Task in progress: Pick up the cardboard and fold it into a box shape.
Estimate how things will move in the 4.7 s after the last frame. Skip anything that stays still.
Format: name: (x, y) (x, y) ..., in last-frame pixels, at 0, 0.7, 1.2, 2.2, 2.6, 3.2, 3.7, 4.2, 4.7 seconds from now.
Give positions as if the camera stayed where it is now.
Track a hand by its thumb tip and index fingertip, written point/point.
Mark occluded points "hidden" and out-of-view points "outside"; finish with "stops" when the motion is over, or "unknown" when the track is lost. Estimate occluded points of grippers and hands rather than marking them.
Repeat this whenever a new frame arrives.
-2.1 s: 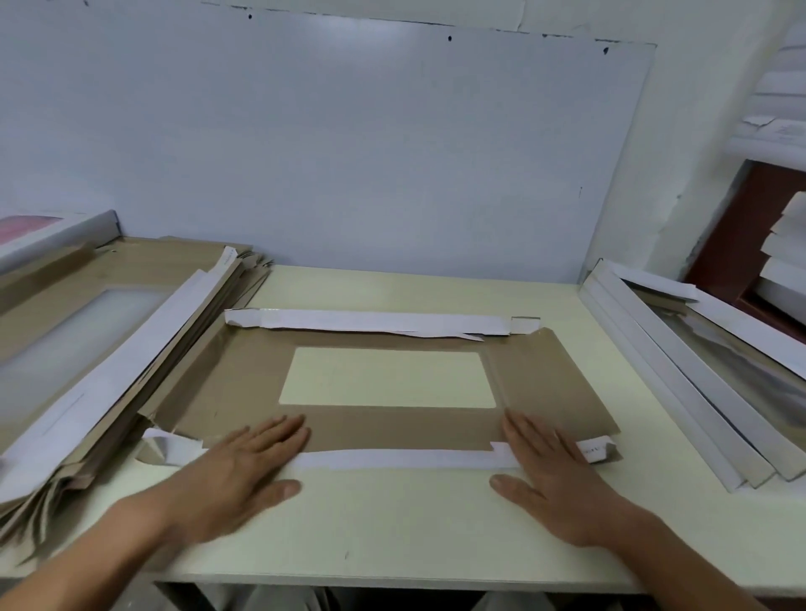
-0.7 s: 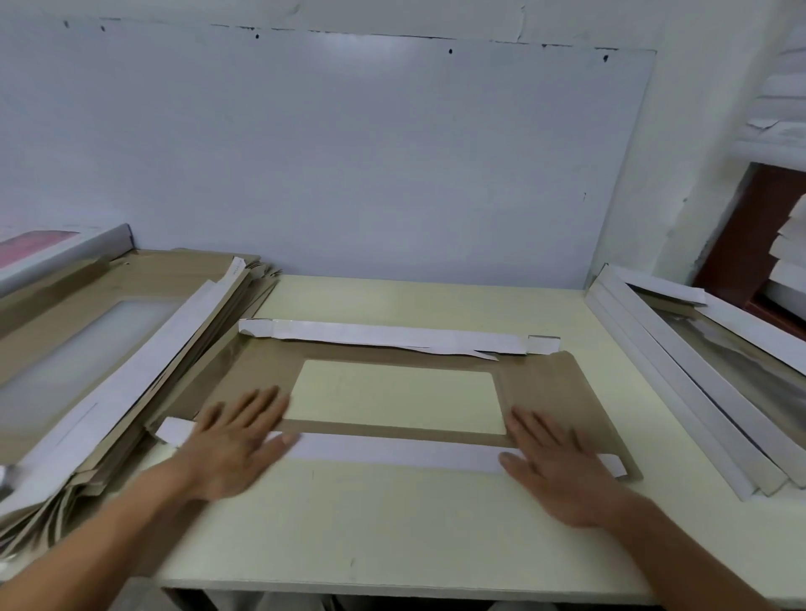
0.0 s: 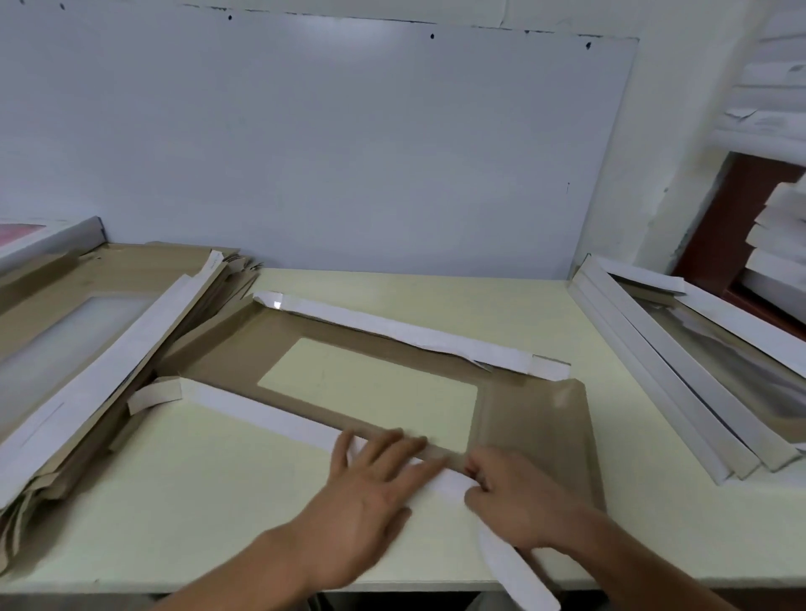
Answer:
brown and white windowed cardboard box: (375, 393) (413, 390) (408, 384) (408, 370) (409, 369) (398, 413) (405, 387) (404, 362) (398, 362)
left hand: (398, 499)/(442, 450) (310, 442)/(332, 450) outside/(408, 533) (390, 496)/(391, 473) (411, 505)/(377, 445) (302, 529)/(307, 530) (295, 444)/(326, 416) (410, 573)/(439, 538) (356, 472)/(367, 466)
right hand: (471, 486)/(469, 488) (521, 576)/(477, 498) (450, 529)/(426, 490) (432, 466)/(417, 423) (441, 487)/(457, 419) (535, 398)/(493, 392) (415, 447)/(434, 455) (374, 383)/(368, 399) (455, 507)/(424, 472)

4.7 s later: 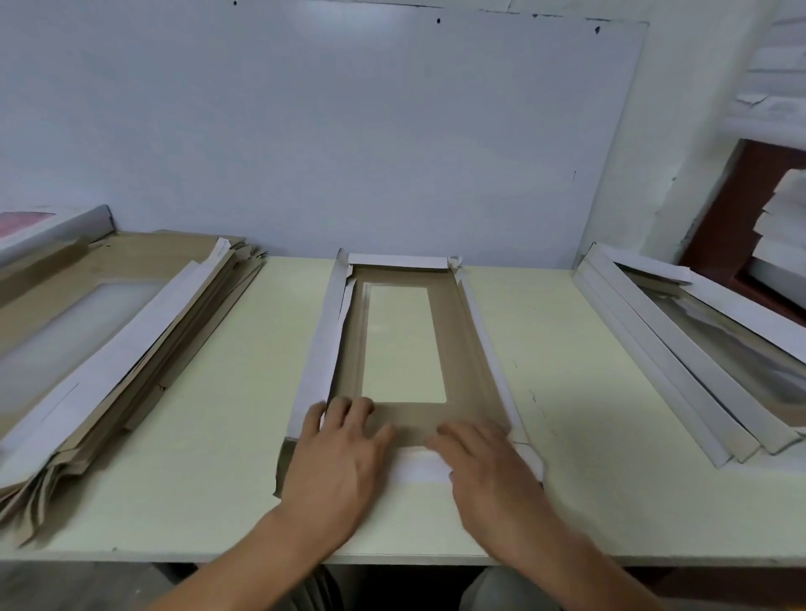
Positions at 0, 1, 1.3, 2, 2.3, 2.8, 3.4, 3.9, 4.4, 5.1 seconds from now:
left hand: (362, 451)/(372, 445) (329, 463)/(336, 468) (354, 452)/(363, 436) (282, 410)/(295, 407) (241, 456)/(302, 403) (275, 461)/(303, 448) (318, 426)/(302, 442) (344, 434)/(340, 435) (355, 435)/(346, 439) (347, 530)/(357, 439)
right hand: (458, 486)/(428, 452) (415, 461)/(416, 458) (421, 428)/(395, 398) (409, 446)/(415, 427) (388, 418)/(391, 444) (388, 471)/(371, 471) (371, 592)/(379, 523) (531, 401)/(538, 410) (493, 444)/(496, 463) (522, 466)/(501, 458)

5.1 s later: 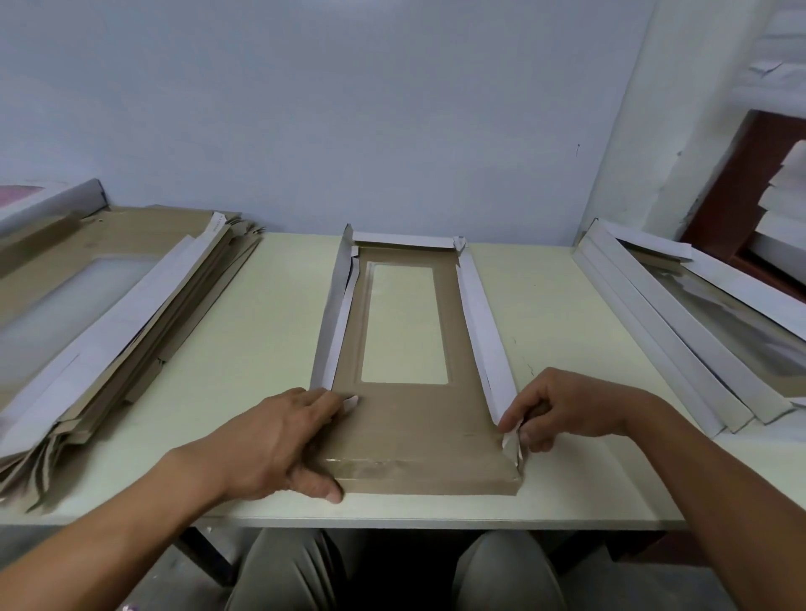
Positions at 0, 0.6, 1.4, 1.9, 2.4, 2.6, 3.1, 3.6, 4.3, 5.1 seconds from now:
brown and white windowed cardboard box: (403, 333) (401, 329) (408, 327) (409, 327) (409, 328) (410, 327) (410, 338) (395, 384) (409, 335) (422, 334)
left hand: (347, 496)/(357, 410) (339, 471)/(346, 460) (345, 437)/(361, 424) (349, 387)/(324, 412) (345, 373)/(331, 393) (343, 379)/(341, 380) (348, 436)/(370, 442) (206, 429)/(231, 434) (402, 484)/(429, 453) (356, 449)/(363, 446)
right hand: (519, 437)/(499, 429) (510, 396)/(547, 417) (494, 415)/(493, 408) (492, 397)/(522, 421) (476, 382)/(482, 384) (457, 420)/(467, 417) (436, 447)/(454, 451) (503, 419)/(498, 416) (374, 379)/(379, 348) (440, 443)/(446, 442)

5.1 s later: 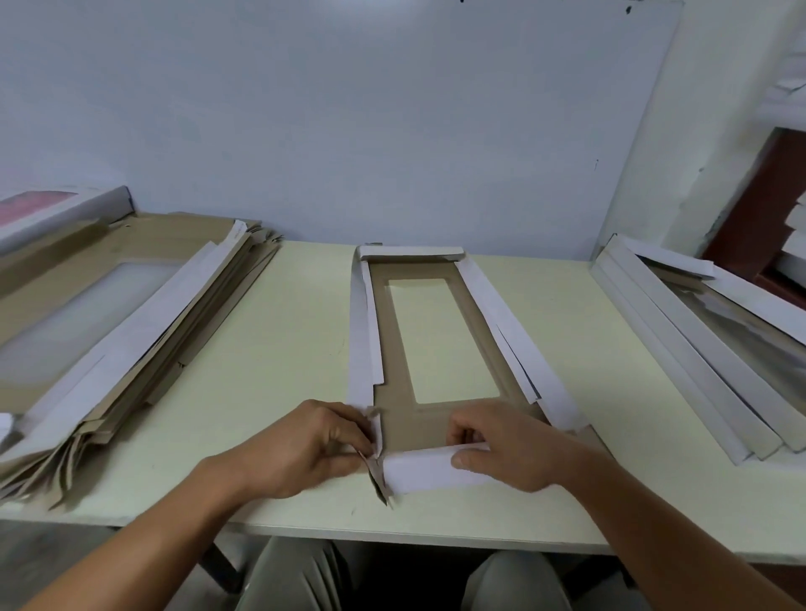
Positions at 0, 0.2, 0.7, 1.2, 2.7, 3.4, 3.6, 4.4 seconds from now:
left hand: (371, 460)/(378, 458) (370, 447)/(376, 454) (378, 413)/(357, 433) (410, 439)/(409, 444) (414, 436)/(400, 450) (404, 407)/(401, 417) (403, 402)/(400, 417) (419, 442)/(399, 454)
right hand: (455, 457)/(461, 457) (473, 478)/(467, 479) (476, 520)/(465, 520) (591, 412)/(552, 394) (548, 422)/(529, 419) (540, 415)/(559, 437) (534, 413)/(550, 437) (509, 432)/(497, 441)

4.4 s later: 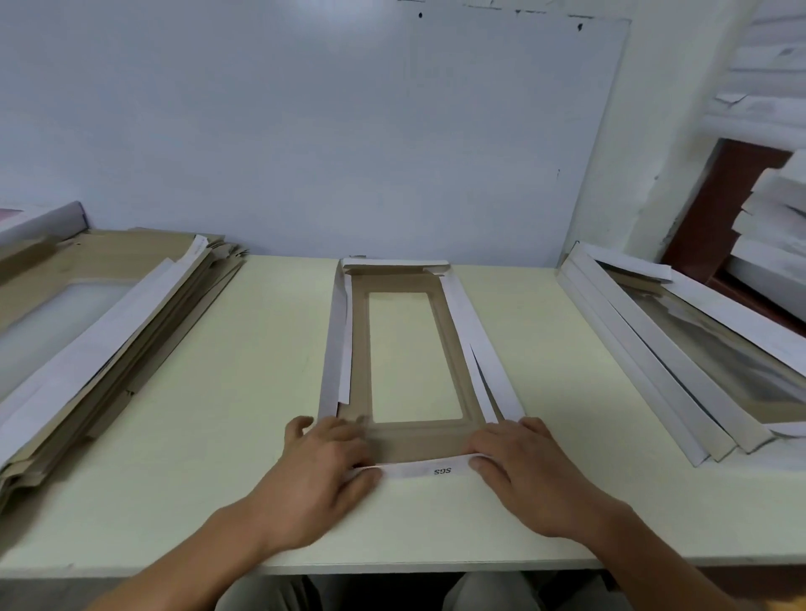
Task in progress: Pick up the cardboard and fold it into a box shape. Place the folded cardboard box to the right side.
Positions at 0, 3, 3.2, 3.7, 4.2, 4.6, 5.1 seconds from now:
brown and white windowed cardboard box: (411, 359) (700, 325) stops
brown and white windowed cardboard box: (48, 343) (48, 343) (14, 350) outside (383, 404) (394, 394) (397, 397)

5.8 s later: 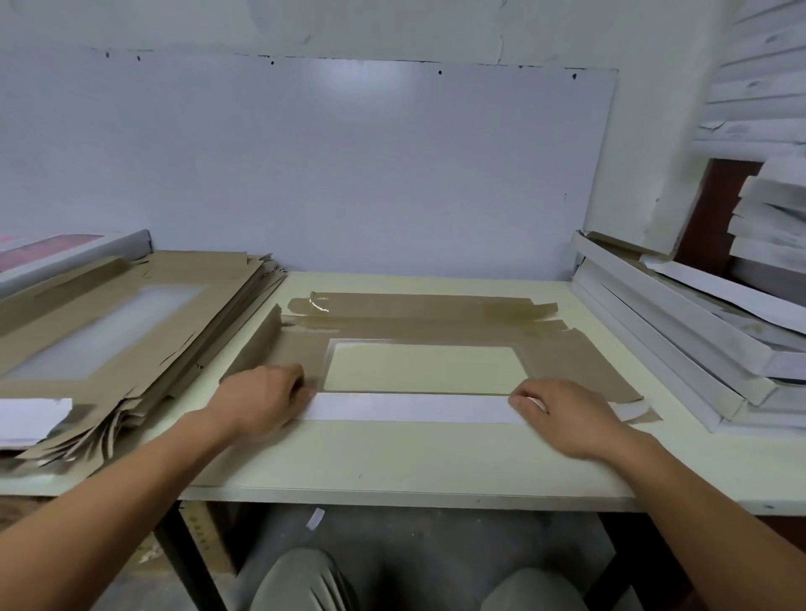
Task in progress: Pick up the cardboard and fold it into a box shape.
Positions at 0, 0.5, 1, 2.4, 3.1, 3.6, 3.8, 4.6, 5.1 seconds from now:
brown and white windowed cardboard box: (426, 367) (429, 366) (425, 366) (428, 370) (446, 382) (451, 384) (451, 385) (445, 389) (444, 396)
left hand: (311, 377)/(289, 391) (400, 410)/(392, 376) (274, 382)/(274, 338) (217, 329)/(240, 283) (351, 428)/(337, 372) (337, 414)/(304, 410) (332, 425)/(315, 400) (350, 403)/(338, 402) (392, 438)/(370, 392)
right hand: (514, 392)/(513, 407) (431, 411)/(432, 378) (557, 407)/(569, 414) (456, 409)/(492, 397) (513, 407)/(508, 369) (500, 449)/(491, 416) (499, 448)/(489, 412) (488, 405)/(506, 409) (515, 412)/(537, 430)

